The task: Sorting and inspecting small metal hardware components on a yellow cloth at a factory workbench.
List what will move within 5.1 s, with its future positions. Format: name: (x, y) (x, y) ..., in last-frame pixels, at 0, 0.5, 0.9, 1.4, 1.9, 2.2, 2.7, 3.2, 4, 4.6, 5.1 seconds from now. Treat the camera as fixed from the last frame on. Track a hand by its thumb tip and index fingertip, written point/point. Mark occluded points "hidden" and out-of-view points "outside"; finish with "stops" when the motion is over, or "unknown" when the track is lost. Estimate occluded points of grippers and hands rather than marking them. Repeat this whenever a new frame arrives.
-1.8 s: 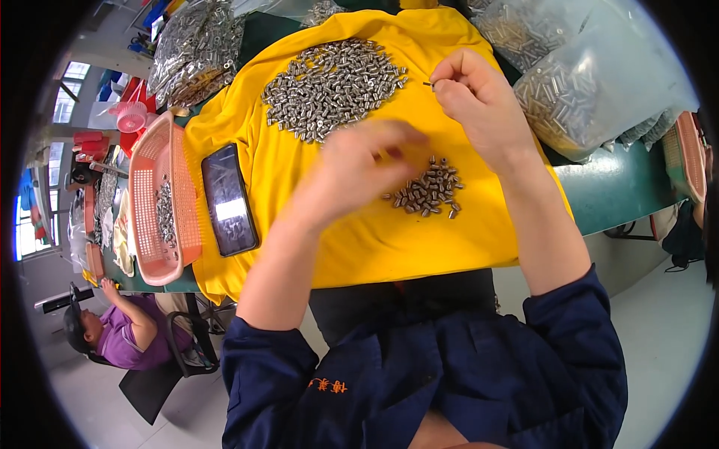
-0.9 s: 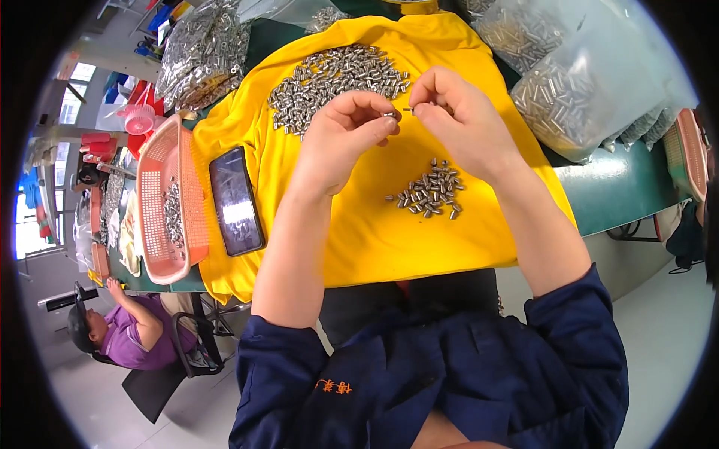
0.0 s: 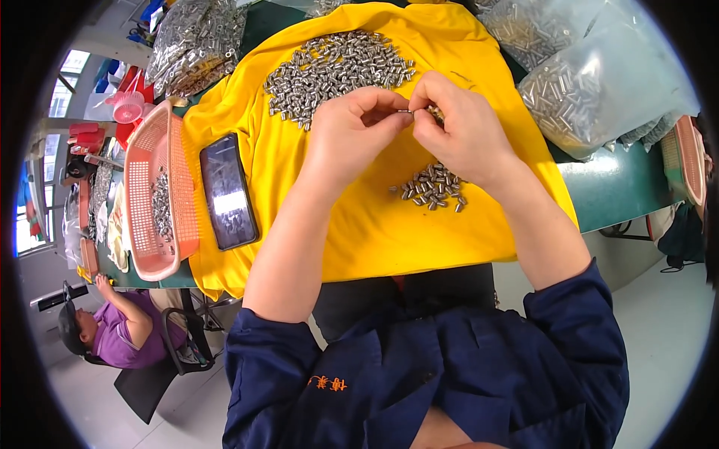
thin metal pin tool: (412, 112) (415, 102) (417, 106) (422, 98) (444, 69) (437, 72) (436, 71) (422, 102) (421, 101) (419, 102) (417, 107)
left hand: (404, 115)/(404, 105) (383, 101)/(389, 89) (392, 106)/(400, 94) (384, 101)/(386, 93) (399, 86)/(396, 77) (393, 80)/(387, 73) (398, 95)/(400, 93) (398, 103)/(403, 94) (383, 109)/(391, 96) (397, 102)/(403, 90) (405, 107)/(407, 98)
right hand: (421, 113)/(423, 105) (429, 105)/(428, 99) (427, 106)/(425, 102) (432, 97)/(429, 96) (452, 70)/(449, 69) (449, 73)/(446, 72) (448, 74)/(445, 72) (432, 102)/(429, 101) (431, 101)/(431, 102) (429, 101)/(427, 99) (427, 107)/(427, 102)

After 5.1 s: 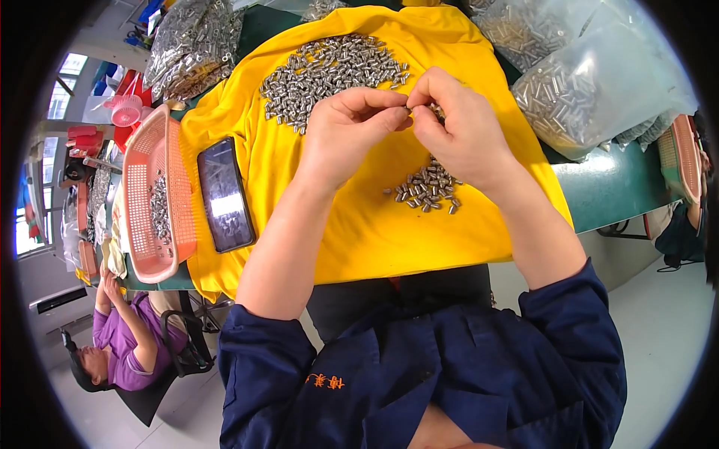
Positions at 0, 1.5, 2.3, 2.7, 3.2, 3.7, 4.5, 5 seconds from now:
thin metal pin tool: (410, 110) (421, 86) (411, 113) (409, 117) (409, 104) (413, 110) (442, 70) (445, 61)
left hand: (398, 111)/(400, 101) (380, 108)/(380, 103) (393, 117)/(398, 106) (397, 120)/(400, 111) (382, 107)/(385, 99) (387, 110)/(394, 100) (396, 130)/(399, 122) (402, 85)/(394, 77)
right hand: (419, 110)/(419, 105) (434, 87)/(431, 85) (422, 113)/(422, 112) (417, 117)/(418, 110) (423, 102)/(424, 99) (421, 110)/(420, 106) (455, 72)/(453, 70) (456, 65)/(453, 60)

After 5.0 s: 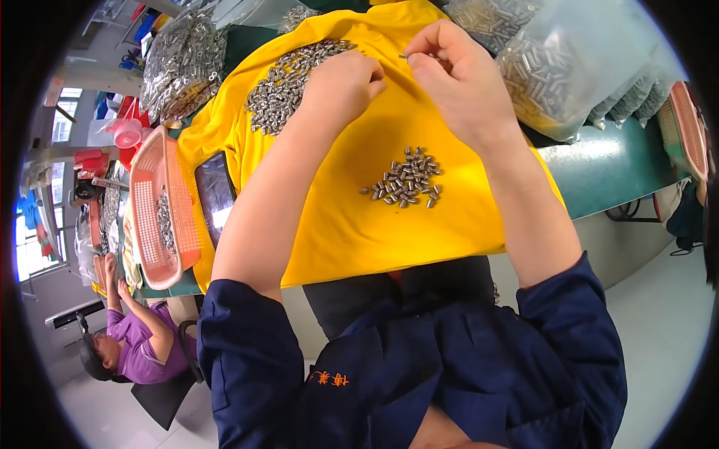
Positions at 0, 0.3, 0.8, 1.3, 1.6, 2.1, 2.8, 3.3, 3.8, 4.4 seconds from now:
thin metal pin tool: (403, 56) (402, 58) (381, 94) (380, 104) (379, 107) (377, 111) (376, 107) (380, 111) (398, 76) (392, 71)
left hand: (378, 84)/(371, 77) (366, 86)/(367, 81) (355, 109)/(363, 96) (359, 111)/(364, 97) (360, 112)/(365, 99) (364, 116)/(365, 108) (352, 108)/(355, 97) (366, 115)/(366, 106) (392, 159)/(400, 150) (354, 94)/(355, 91)
right hand: (414, 58)/(412, 54) (413, 62)/(411, 56) (395, 92)/(394, 89) (389, 101)/(387, 98) (387, 105)/(386, 103) (388, 106)/(390, 106) (389, 100)/(388, 98) (388, 107)/(387, 103) (409, 73)/(408, 72) (402, 71)/(401, 69)

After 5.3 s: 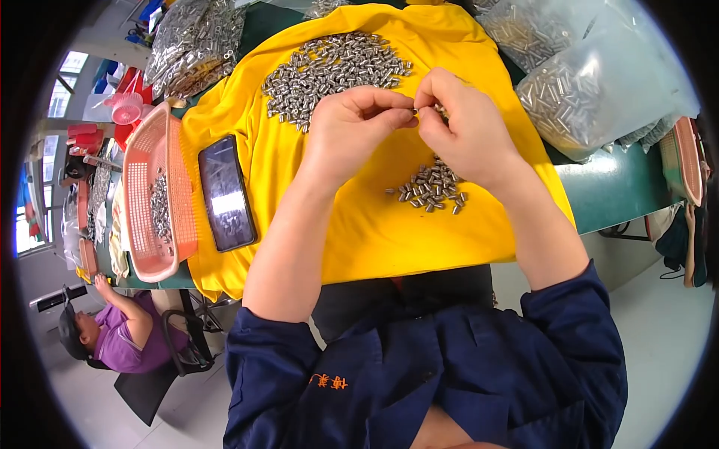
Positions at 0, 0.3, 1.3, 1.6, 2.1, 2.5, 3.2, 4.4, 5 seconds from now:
thin metal pin tool: (417, 111) (422, 97) (416, 107) (414, 100) (455, 60) (445, 65) (417, 101) (418, 98) (418, 105)
left hand: (402, 110)/(407, 102) (378, 105)/(385, 94) (398, 109)/(400, 99) (400, 104)/(400, 95) (402, 111)/(410, 95) (385, 80)/(389, 77) (393, 102)/(401, 92) (391, 108)/(393, 96) (396, 104)/(403, 95)
right hand: (426, 109)/(427, 103) (431, 100)/(433, 95) (426, 107)/(425, 102) (424, 101)/(422, 98) (468, 64)/(466, 61) (457, 72)/(454, 66) (431, 99)/(428, 99) (429, 101)/(429, 97) (427, 106)/(425, 103)

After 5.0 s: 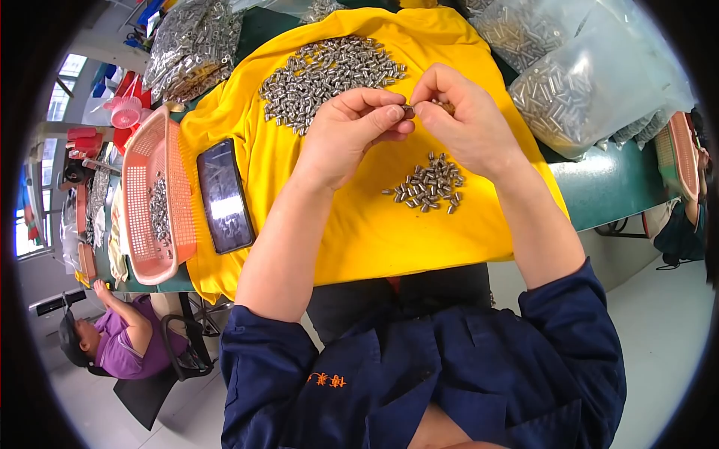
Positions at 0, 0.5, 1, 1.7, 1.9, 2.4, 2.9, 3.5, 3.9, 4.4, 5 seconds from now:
thin metal pin tool: (413, 108) (410, 111) (434, 82) (423, 80) (420, 100) (411, 118) (401, 123) (408, 108) stops
small metal cap: hidden hidden hidden hidden (401, 108) (403, 120) (397, 123) hidden hidden hidden hidden
left hand: (391, 107)/(398, 98) (393, 109)/(397, 101) (389, 113)/(395, 100) (370, 93)/(371, 88) (394, 109)/(395, 98) (394, 120)/(398, 112) (394, 127)/(394, 117) (383, 113)/(388, 99) (389, 114)/(396, 103) (396, 116)/(399, 108) (390, 114)/(394, 102)
right hand: (421, 108)/(420, 106) (420, 109)/(420, 103) (446, 83)/(443, 81) (436, 85)/(434, 82) (433, 99)/(433, 96) (421, 118)/(423, 113) (412, 121)/(414, 118) (422, 108)/(422, 105) (421, 110)/(419, 108) (417, 116)/(418, 106) (424, 109)/(421, 106)

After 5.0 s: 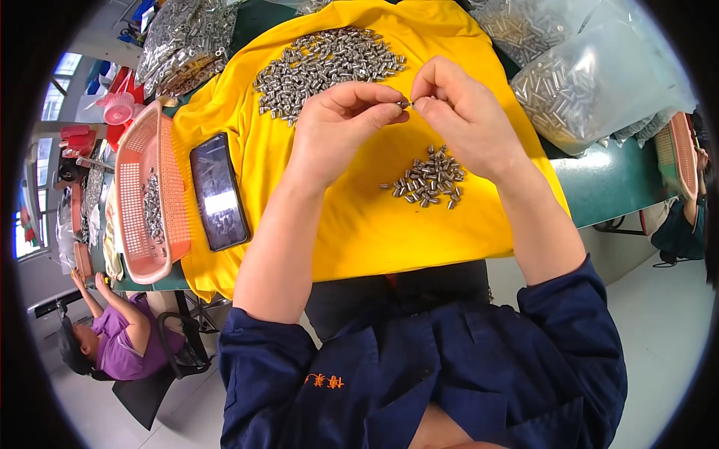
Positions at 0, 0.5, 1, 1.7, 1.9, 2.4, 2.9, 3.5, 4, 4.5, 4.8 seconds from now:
thin metal pin tool: (411, 103) (409, 109) (434, 73) (438, 66) (419, 92) (409, 104) (406, 107) (408, 100) (412, 107) (431, 76) (434, 61)
small metal cap: hidden hidden hidden hidden (395, 93) (401, 105) (400, 106) hidden hidden hidden hidden
left hand: (389, 106)/(394, 94) (395, 112)/(398, 101) (420, 166)/(430, 153) (387, 72)/(386, 62) (388, 92)/(388, 83) (392, 110)/(393, 97) (390, 111)/(391, 100) (384, 102)/(390, 91) (393, 109)/(395, 98) (413, 157)/(420, 145) (400, 71)/(394, 60)
right hand: (425, 101)/(422, 99) (417, 109)/(419, 102) (447, 75)/(445, 71) (451, 71)/(448, 69) (435, 91)/(432, 88) (422, 106)/(420, 102) (416, 102)/(414, 102) (420, 97)/(417, 99) (420, 108)/(418, 102) (444, 75)/(438, 75) (449, 63)/(442, 60)

